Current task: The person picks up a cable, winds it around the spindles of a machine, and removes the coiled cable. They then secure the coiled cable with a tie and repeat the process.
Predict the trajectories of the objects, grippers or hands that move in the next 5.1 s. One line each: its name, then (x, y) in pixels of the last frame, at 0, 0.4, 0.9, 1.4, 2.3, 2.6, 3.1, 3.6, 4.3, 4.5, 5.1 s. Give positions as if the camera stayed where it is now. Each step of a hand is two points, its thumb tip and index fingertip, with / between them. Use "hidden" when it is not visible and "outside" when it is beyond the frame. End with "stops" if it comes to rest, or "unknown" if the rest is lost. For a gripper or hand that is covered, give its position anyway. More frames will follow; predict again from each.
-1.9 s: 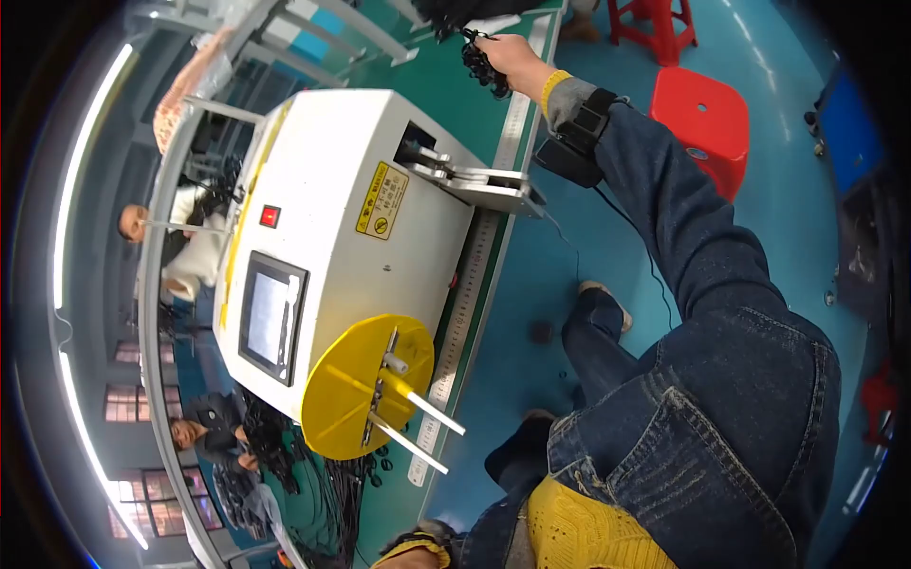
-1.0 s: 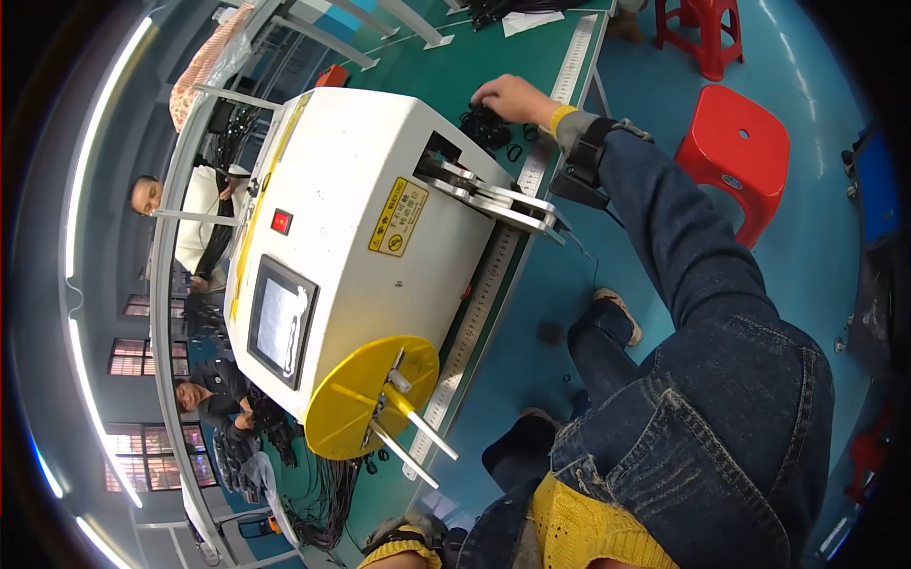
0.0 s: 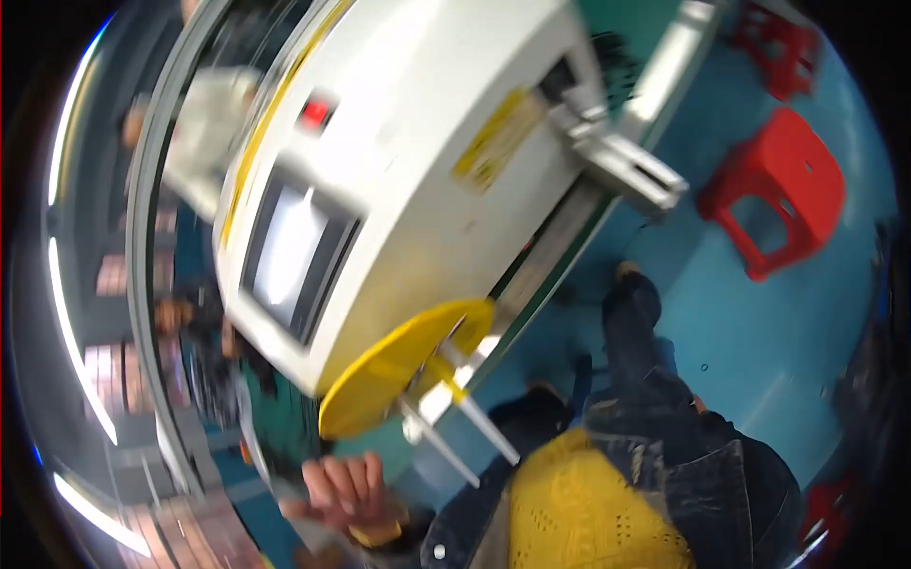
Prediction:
bundle of long black cables: (376, 513) (376, 513) (315, 452) (317, 442) (340, 439) stops
black cable: hidden hidden hidden hidden hidden hidden (310, 399) (389, 514) (562, 524) (551, 482) (435, 398)
left hand: (283, 508)/(331, 507) (361, 453)/(364, 447) (336, 400)/(311, 410) (345, 385)/(334, 401) (352, 435)/(344, 434) (356, 437)/(347, 444) (303, 399)/(316, 402) (390, 519)/(400, 517) (554, 527)/(554, 530) (559, 502)/(569, 508) (440, 409)/(429, 402)
right hand: (679, 396)/(679, 395) (714, 323)/(715, 327) (717, 321)/(719, 325) (704, 318)/(708, 324) (665, 311)/(674, 305) (670, 320)/(678, 314) (615, 348)/(615, 334) (552, 435)/(523, 411) (589, 456)/(578, 463) (592, 427)/(574, 442) (494, 358)/(492, 348)

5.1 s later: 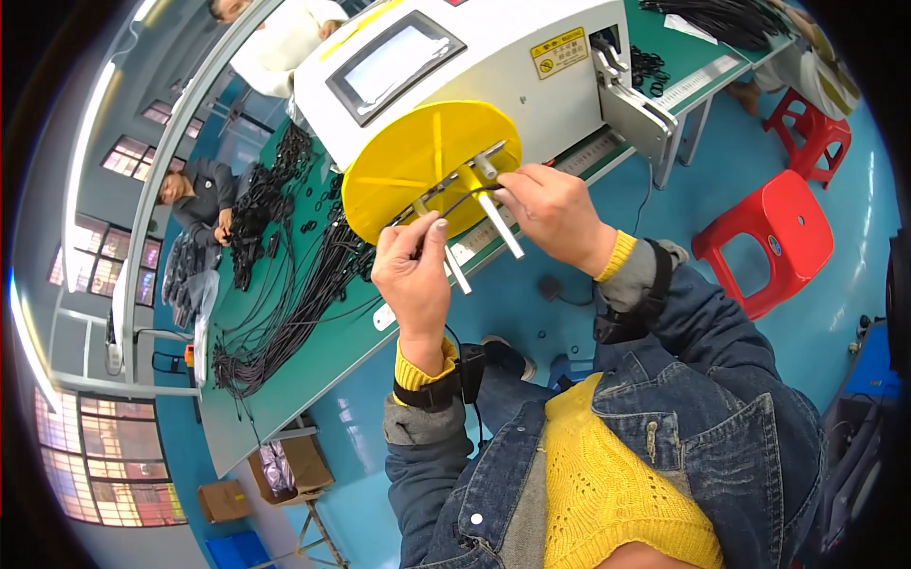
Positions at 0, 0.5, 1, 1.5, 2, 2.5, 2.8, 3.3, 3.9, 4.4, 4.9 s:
black cable: (441, 216) (414, 212) (419, 221) (410, 213) (453, 219) (465, 222) (467, 241) (468, 235) (538, 306) (564, 355) (563, 351)
left hand: (442, 227)/(435, 217) (410, 224)/(414, 217) (412, 233)/(413, 227) (409, 240)/(409, 229) (434, 267)/(424, 245) (453, 251)/(438, 227) (454, 254)/(415, 219) (462, 249)/(435, 216) (551, 322)/(532, 316) (582, 334)/(584, 355) (576, 341)/(573, 366)
right hand: (503, 197)/(505, 184) (553, 211)/(559, 208) (610, 290)/(612, 289) (611, 290)/(613, 289) (613, 290)/(615, 289) (546, 250)/(544, 234) (507, 252)/(502, 199) (494, 260)/(484, 183) (547, 315)/(552, 289) (577, 334)/(576, 323) (567, 338)/(566, 332)

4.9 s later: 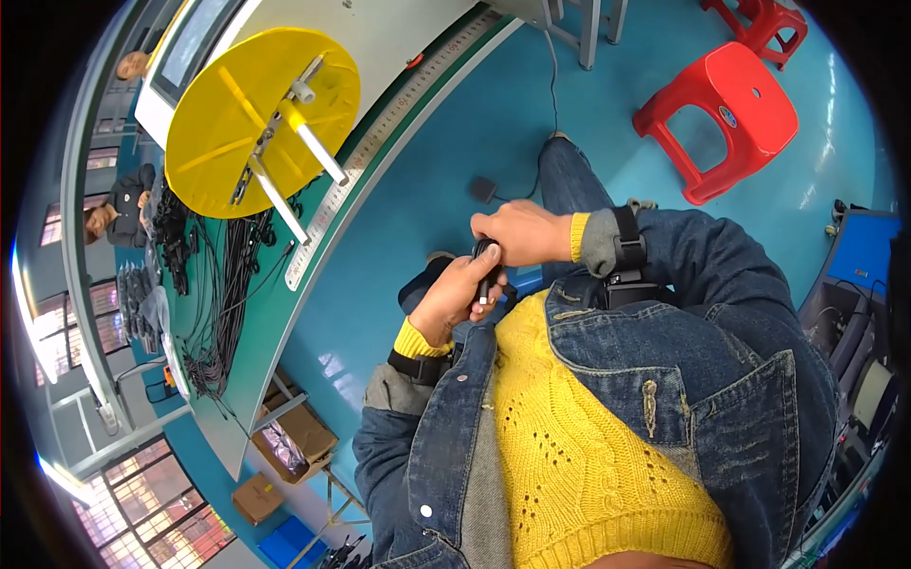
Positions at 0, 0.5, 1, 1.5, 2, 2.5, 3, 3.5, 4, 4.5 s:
black cable: (485, 265) (484, 253) (464, 250) (468, 235) (468, 230) (447, 177) (391, 213) (309, 212) (293, 239) (393, 237)
small black loop tie: hidden hidden hidden hidden hidden (504, 153) (431, 191) (454, 115) (462, 156) (449, 226)
small black loop tie: hidden hidden hidden hidden hidden hidden (430, 191) (376, 198) (331, 205) (331, 205)
left hand: (494, 251)/(501, 279) (503, 256)/(507, 271) (481, 256)/(487, 250) (485, 244)/(490, 237) (483, 236)/(487, 228) (484, 173)/(477, 167) (428, 193)/(410, 193) (348, 187)/(337, 193) (312, 212)/(306, 212) (434, 224)/(424, 222)
right hand: (488, 248)/(486, 241) (487, 250)/(483, 241) (560, 128)/(550, 127) outside outside (516, 160)/(519, 155) (441, 198)/(446, 202) (464, 103)/(467, 114) (462, 144)/(466, 154) (456, 222)/(451, 229)

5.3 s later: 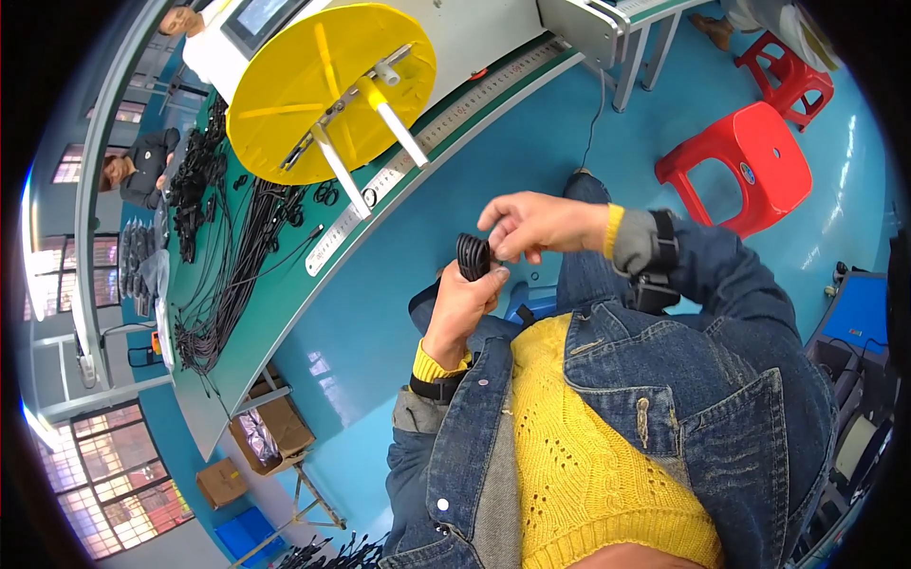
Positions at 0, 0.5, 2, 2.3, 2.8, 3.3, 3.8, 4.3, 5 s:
black cable: hidden hidden (513, 353) (492, 297) (470, 230) (333, 129) (323, 122) (321, 136) (366, 153)
left hand: (506, 274)/(500, 256) (508, 276)/(504, 264) (496, 352)/(509, 352) (491, 319)/(512, 327) (444, 256)/(451, 227) (322, 147)/(323, 141) (320, 154)/(323, 145) (318, 171)/(318, 157) (347, 195)/(330, 173)
right hand: (500, 257)/(492, 245) (455, 265)/(472, 244) (536, 286)/(507, 243) (568, 285)/(558, 235) (553, 192)/(548, 159) (411, 98)/(413, 89) (510, 160)/(519, 158) (529, 215)/(532, 213) (539, 213)/(540, 209)

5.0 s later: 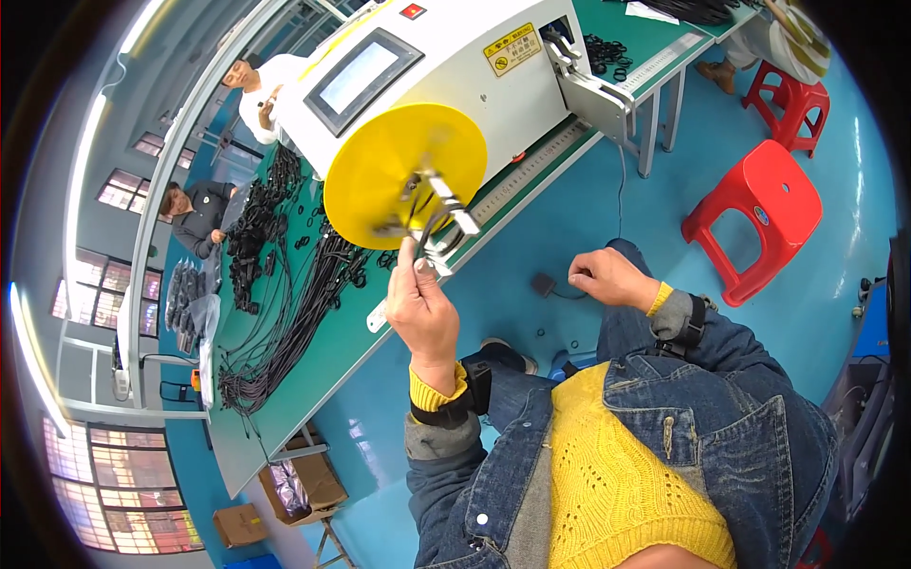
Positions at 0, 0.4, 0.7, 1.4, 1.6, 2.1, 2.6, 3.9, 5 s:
black cable: (434, 228) (446, 222) (453, 229) (456, 226) (460, 224) (530, 316) (534, 357) (446, 340) (481, 336)
left hand: (419, 261)/(404, 242) (435, 237)/(414, 211) (439, 241)/(402, 214) (444, 241)/(423, 224) (461, 236)/(441, 220) (535, 328)/(508, 314) (552, 337)/(554, 350) (461, 337)/(470, 313) (504, 333)/(504, 336)
right hand: (574, 279)/(576, 276) (483, 244)/(483, 221) (472, 231)/(475, 185) (457, 255)/(454, 186) (458, 242)/(459, 192) (530, 305)/(529, 283) (545, 327)/(538, 316) (433, 272)/(439, 266) (518, 326)/(492, 309)

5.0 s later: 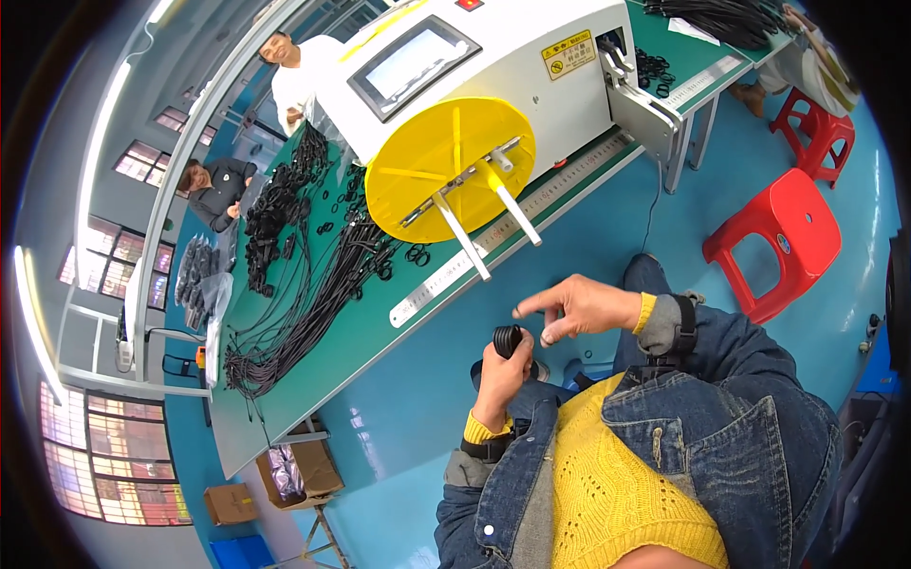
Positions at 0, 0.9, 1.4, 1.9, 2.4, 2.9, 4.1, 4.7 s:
black cable: (508, 341) (532, 332) (532, 326) (544, 354) (546, 355) hidden hidden hidden
black cable: hidden hidden hidden hidden hidden hidden (540, 379) (586, 341)
left hand: (531, 340)/(530, 342) (541, 344)/(546, 322) (530, 343)/(531, 330) (542, 338)/(559, 345) (568, 365)/(561, 360) (428, 343)/(428, 348) (533, 391)/(531, 380) (569, 351)/(578, 349)
right hand: (549, 335)/(523, 316) (535, 323)/(531, 314) (536, 311)/(537, 308) (543, 337)/(542, 325) (540, 363)/(542, 348) (543, 357)/(558, 357) (565, 301)/(543, 283) (649, 298)/(638, 281)

